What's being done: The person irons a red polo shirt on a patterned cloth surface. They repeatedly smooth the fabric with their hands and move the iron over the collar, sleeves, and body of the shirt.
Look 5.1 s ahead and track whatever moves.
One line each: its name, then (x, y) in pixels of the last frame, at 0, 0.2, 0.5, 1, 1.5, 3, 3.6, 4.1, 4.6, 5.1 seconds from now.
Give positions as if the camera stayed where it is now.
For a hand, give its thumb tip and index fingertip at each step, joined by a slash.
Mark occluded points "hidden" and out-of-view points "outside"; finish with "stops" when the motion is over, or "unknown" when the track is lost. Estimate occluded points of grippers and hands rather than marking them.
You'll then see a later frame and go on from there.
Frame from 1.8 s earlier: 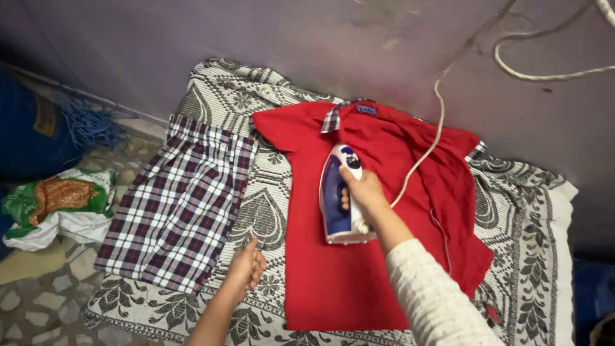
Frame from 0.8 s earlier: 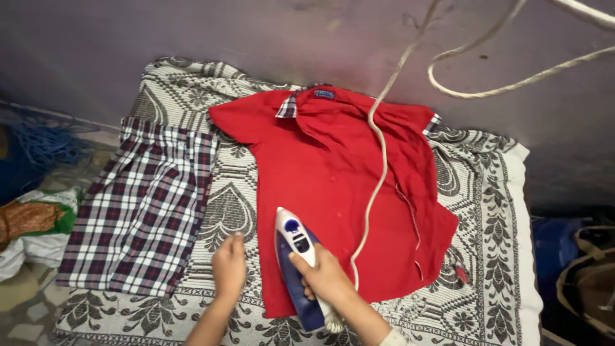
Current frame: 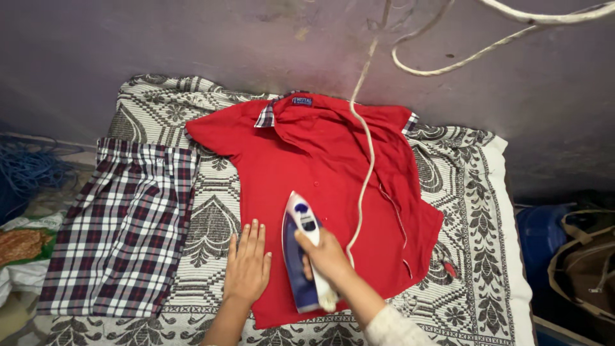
white and blue steam iron: (306, 253) (310, 282) (301, 266) (276, 154) (287, 248) (488, 208) (491, 218) stops
red polo shirt with plaid collar: (325, 204) (325, 204) (325, 204) (325, 204) (325, 204) (325, 204) (324, 194) (327, 187) (312, 188) (306, 188)
left hand: (269, 252)/(259, 225) (264, 256)/(255, 228) (258, 266)/(246, 237) (264, 260)/(251, 233) (251, 257)/(237, 229) (316, 259)/(293, 233) (310, 252)/(290, 226) (359, 207)/(355, 180) (361, 161)/(352, 155) (360, 138)/(357, 117)
right hand: (298, 234)/(305, 244) (302, 276)/(308, 282) (289, 252)/(298, 260) (258, 131)/(263, 144) (271, 231)/(279, 238) (508, 199)/(518, 188) (440, 220)/(443, 211) (438, 215)/(446, 196) (374, 274)/(372, 264) (351, 288)/(347, 274)

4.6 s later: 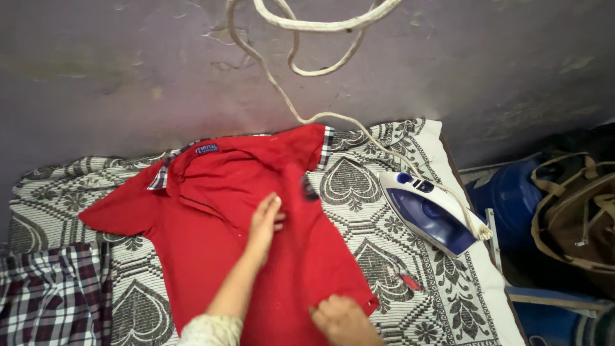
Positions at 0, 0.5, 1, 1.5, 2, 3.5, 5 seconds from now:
white and blue steam iron: (431, 210) (431, 210) (431, 210) (431, 210) (431, 210) (333, 276) (308, 292)
red polo shirt with plaid collar: (248, 240) (245, 241) (248, 246) (252, 241) (252, 257) stops
left hand: (278, 202)/(275, 195) (275, 177)/(264, 157) (243, 184)/(243, 172) (321, 189)/(328, 186) (345, 224)/(339, 197) (262, 300)/(236, 277) (262, 300)/(237, 277)
right hand: (323, 318)/(318, 307) (310, 338)/(302, 324) outside/(301, 332) (376, 300)/(386, 301) (364, 307)/(362, 284) (311, 268)/(322, 264) (284, 289)/(302, 281)

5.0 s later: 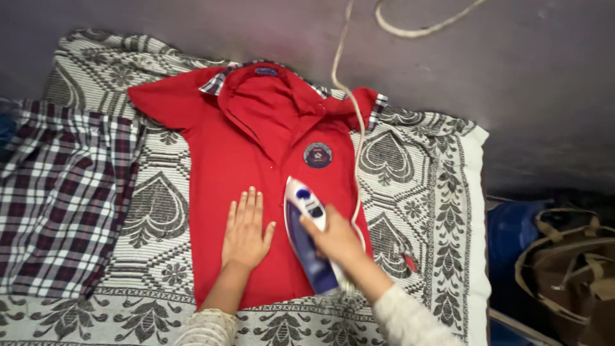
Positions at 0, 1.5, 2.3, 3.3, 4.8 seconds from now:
white and blue steam iron: (312, 235) (357, 231) (334, 149) (366, 243) (407, 199)
red polo shirt with plaid collar: (272, 185) (272, 185) (272, 185) (272, 185) (243, 238)
left hand: (273, 223)/(258, 193) (275, 224)/(261, 194) (276, 222)/(260, 192) (264, 241)/(250, 211) (150, 308)/(132, 297)
right hand: (305, 219)/(319, 220) (352, 214)/(365, 210) (327, 121)/(338, 132) (364, 228)/(381, 218) (311, 301)/(302, 276)

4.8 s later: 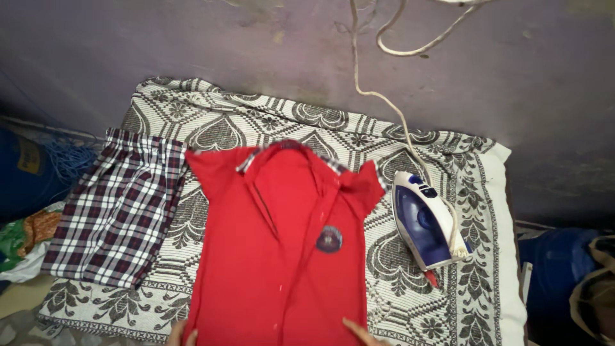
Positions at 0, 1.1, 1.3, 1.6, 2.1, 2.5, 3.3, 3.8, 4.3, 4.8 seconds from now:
white and blue steam iron: (427, 220) (427, 220) (427, 220) (427, 220) (427, 220) (438, 224) (353, 248) (342, 200) (339, 249) (330, 234)
red polo shirt with plaid collar: (283, 255) (293, 243) (294, 242) (299, 238) (297, 239) (297, 242) (294, 239) (298, 244) stops
left hand: (199, 315)/(185, 302) (324, 186)/(313, 161) (325, 173)/(339, 160) (319, 161)/(329, 154) (339, 200)/(341, 166) (326, 185)/(323, 178) (311, 174)/(311, 174) (307, 178)/(305, 179) stops
right hand: (348, 319)/(339, 293) (352, 190)/(356, 177) (369, 186)/(375, 169) (379, 182)/(384, 169) (380, 208)/(388, 189) (442, 222)/(463, 218) (348, 236)/(367, 236) (338, 182)/(357, 185) (336, 238)/(347, 246) (324, 222)/(335, 227)

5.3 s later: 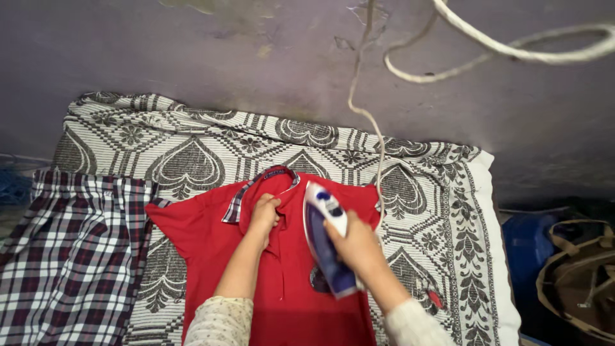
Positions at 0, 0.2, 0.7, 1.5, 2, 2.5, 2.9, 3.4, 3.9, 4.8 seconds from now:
white and blue steam iron: (331, 238) (332, 221) (332, 220) (338, 280) (315, 213) (320, 231) (354, 294) (361, 258) (360, 268) (218, 241)
red polo shirt with plaid collar: (277, 267) (276, 267) (277, 265) (271, 264) (275, 264) (278, 270) (274, 272) (268, 272) (264, 279) (258, 268)
left hand: (277, 200)/(279, 203) (277, 199)/(279, 202) (277, 198)/(278, 201) (275, 200)/(276, 203) (277, 200)/(278, 204) (277, 201)/(278, 204) (277, 201)/(278, 203) (238, 214)/(208, 204) (284, 209)/(253, 193) (186, 201)/(177, 181)
right hand: (327, 225)/(342, 225) (326, 205)/(340, 205) (326, 202)/(340, 202) (336, 274)/(348, 271) (310, 193)/(320, 203) (313, 213)/(324, 220) (353, 280)/(368, 275) (360, 243)/(367, 248) (355, 256)/(358, 260) (210, 226)/(219, 233)

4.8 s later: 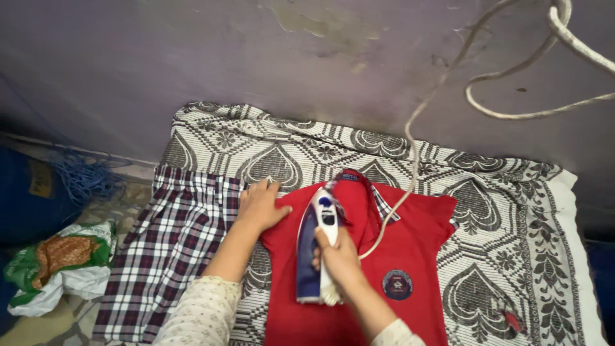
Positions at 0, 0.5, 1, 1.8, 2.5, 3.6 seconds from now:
white and blue steam iron: (321, 246) (323, 280) (322, 238) (332, 235) (338, 305) (340, 286)
red polo shirt with plaid collar: (356, 277) (359, 278) (358, 276) (364, 279) (364, 279) (369, 282)
left hand: (289, 205)/(282, 187) (283, 214)/(282, 205) (273, 217)/(267, 208) (292, 258)/(287, 229) (318, 207)/(341, 186) (306, 203)/(296, 194)
right hand: (316, 231)/(321, 238) (323, 265)/(327, 270) (317, 216)/(321, 225) (329, 212)/(333, 221) (339, 299)/(338, 306) (338, 269)/(340, 276)

